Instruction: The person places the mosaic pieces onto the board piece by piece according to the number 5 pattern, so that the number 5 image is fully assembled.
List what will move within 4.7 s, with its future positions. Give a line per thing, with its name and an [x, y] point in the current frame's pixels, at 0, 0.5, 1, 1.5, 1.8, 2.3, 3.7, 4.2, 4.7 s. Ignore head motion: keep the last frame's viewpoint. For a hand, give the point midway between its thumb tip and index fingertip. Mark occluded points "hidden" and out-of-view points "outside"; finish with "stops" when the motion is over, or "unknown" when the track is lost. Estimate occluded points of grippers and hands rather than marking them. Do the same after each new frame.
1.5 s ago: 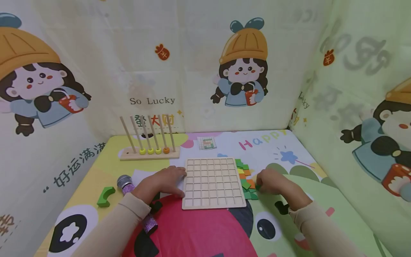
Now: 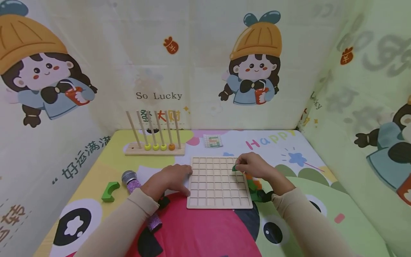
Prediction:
dark green rounded mosaic tile: [234, 168] [216, 164] [210, 165] stops
orange square mosaic tile: hidden hidden hidden hidden hidden hidden [254, 174] [254, 172] [236, 169]
right hand: [237, 169] [217, 163] [211, 164] [210, 165] [210, 165] [228, 163] [255, 177] [254, 173] [236, 171]

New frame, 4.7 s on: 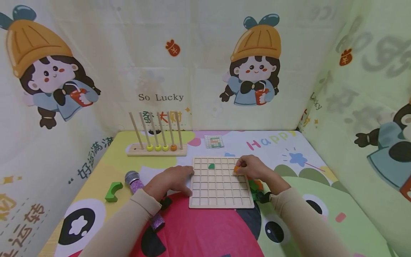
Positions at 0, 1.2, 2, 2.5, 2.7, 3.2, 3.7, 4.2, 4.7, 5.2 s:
orange square mosaic tile: [237, 169] [211, 171] stops
orange square mosaic tile: [250, 177] [250, 177] [250, 177] [250, 177] [250, 177] [250, 177] [250, 178] [251, 178] [250, 174] [233, 173]
right hand: [237, 171] [210, 172] [211, 171] [227, 173] [236, 173] [251, 178] [251, 181] [251, 181] [251, 176] [234, 176]

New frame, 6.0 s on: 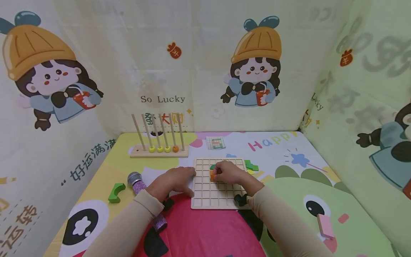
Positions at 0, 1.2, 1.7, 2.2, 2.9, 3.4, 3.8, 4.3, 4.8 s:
orange square mosaic tile: hidden hidden hidden [260, 185] [261, 181] [249, 178] [234, 176] [220, 176] [220, 178]
right hand: [214, 179] [220, 177] [245, 179] [259, 188] [262, 183] [248, 181] [235, 178] [221, 176] [220, 179]

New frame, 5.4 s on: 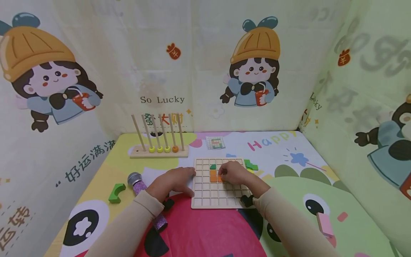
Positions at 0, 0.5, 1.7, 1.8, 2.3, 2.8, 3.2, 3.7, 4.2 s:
orange square mosaic tile: hidden hidden [260, 184] [260, 183] [259, 176] [241, 175] [232, 175] [228, 179] [228, 179]
right hand: [221, 179] [237, 177] [261, 188] [261, 187] [259, 179] [242, 178] [233, 177] [229, 180] [228, 180]

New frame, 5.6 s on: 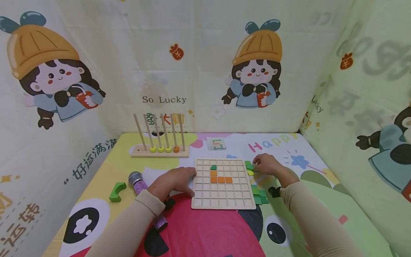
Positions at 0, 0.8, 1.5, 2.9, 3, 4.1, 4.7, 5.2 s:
light green square mosaic tile: [254, 168] [255, 166] [229, 167] [221, 168] stops
light green square mosaic tile: [248, 163] [248, 163] hidden hidden hidden [248, 164] [250, 164] [238, 163]
right hand: [255, 167] [257, 167] [230, 168] [226, 162] [231, 160] [250, 164] [251, 164] [239, 163]

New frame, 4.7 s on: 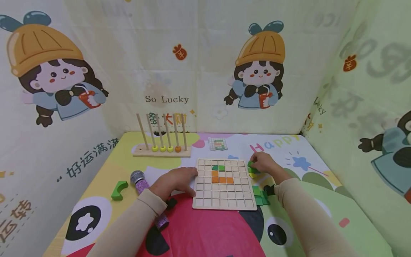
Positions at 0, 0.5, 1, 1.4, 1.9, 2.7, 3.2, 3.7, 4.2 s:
light green square mosaic tile: [250, 164] [238, 163] [228, 167] stops
light green square mosaic tile: [252, 171] hidden hidden hidden hidden [251, 170] [251, 171] [251, 168] [241, 167]
right hand: [252, 165] [240, 163] [230, 166] [228, 167] [232, 165] [252, 171] [252, 172] [253, 169] [242, 167]

